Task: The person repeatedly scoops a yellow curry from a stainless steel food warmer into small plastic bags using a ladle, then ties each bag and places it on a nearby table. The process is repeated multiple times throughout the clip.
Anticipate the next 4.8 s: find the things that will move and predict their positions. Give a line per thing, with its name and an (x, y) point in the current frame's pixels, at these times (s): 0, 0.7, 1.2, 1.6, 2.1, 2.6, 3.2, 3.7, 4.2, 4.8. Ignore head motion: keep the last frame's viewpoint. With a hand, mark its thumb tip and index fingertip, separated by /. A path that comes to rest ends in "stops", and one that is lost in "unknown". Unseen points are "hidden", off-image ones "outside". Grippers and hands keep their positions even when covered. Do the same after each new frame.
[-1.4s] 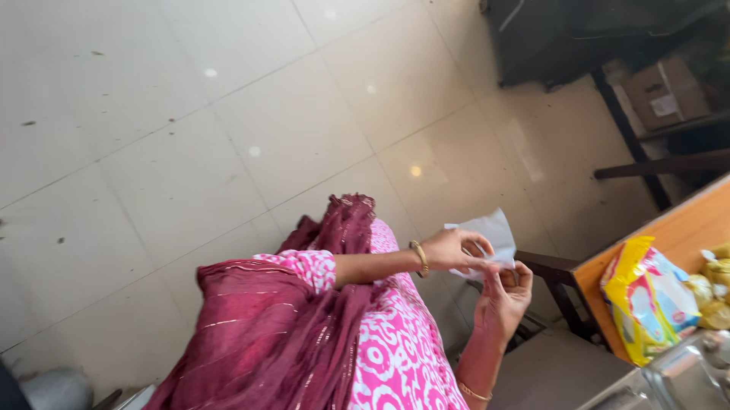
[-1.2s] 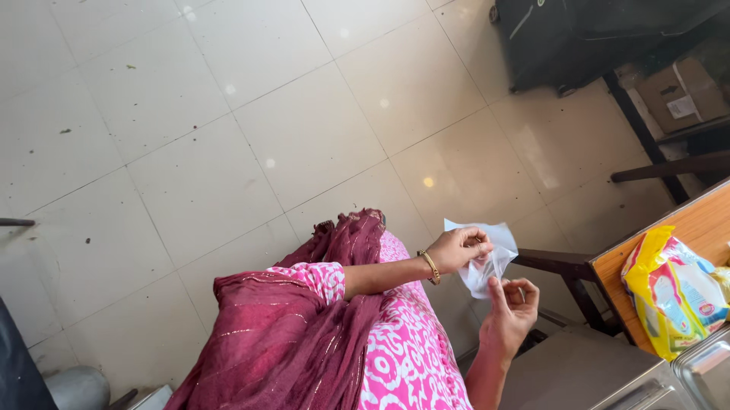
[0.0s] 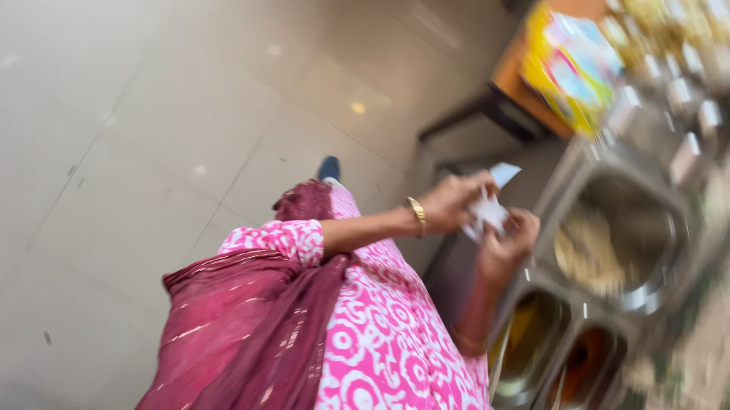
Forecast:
small clear plastic bag: (488, 207) (541, 248) (538, 271) (549, 271) (563, 279) (568, 298) (569, 291) (565, 280) (559, 283) (552, 281)
long-handled steel ladle: (501, 355) (501, 355) (522, 327) (521, 321) (552, 374) (584, 370) (563, 362) (519, 335) (562, 354) (531, 341)
left hand: (481, 211)/(494, 189) (529, 259)/(557, 272) (522, 263)/(554, 268) (532, 271)/(572, 260) (541, 289)/(590, 286) (549, 307)/(598, 290) (552, 300)/(595, 278) (549, 292)/(590, 264) (542, 297)/(583, 271) (540, 291)/(567, 270)
right hand: (493, 224)/(506, 215) (527, 278)/(531, 277) (508, 359)/(516, 362) (507, 357)/(523, 354) outside outside (518, 403)/(537, 400) (500, 377)/(513, 368) outside/(540, 408) (495, 379)/(509, 377)

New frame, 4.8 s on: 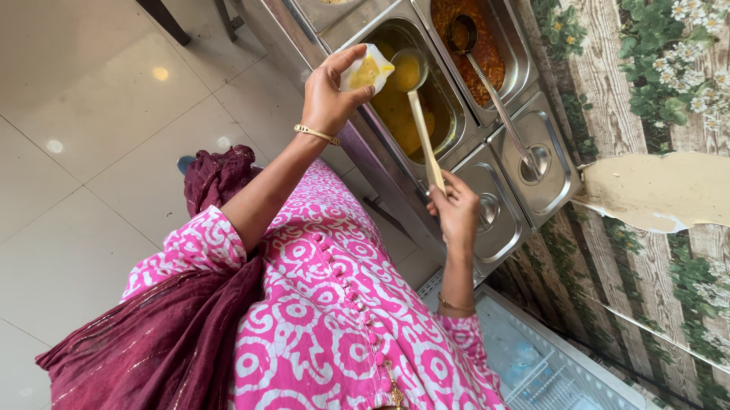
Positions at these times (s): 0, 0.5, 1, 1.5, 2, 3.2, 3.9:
small clear plastic bag: (366, 72) (379, 89) (368, 107) (287, 109) (138, 69) outside outside
left hand: (370, 92)/(362, 45) (366, 98)/(365, 76) (343, 77)/(346, 59) (309, 128)/(316, 95) (133, 87)/(134, 63) outside outside
right hand: (431, 185)/(441, 168) (387, 103)/(379, 92) (409, 97)/(408, 83) (305, 83)/(309, 58) (225, 43)/(213, 24) outside outside

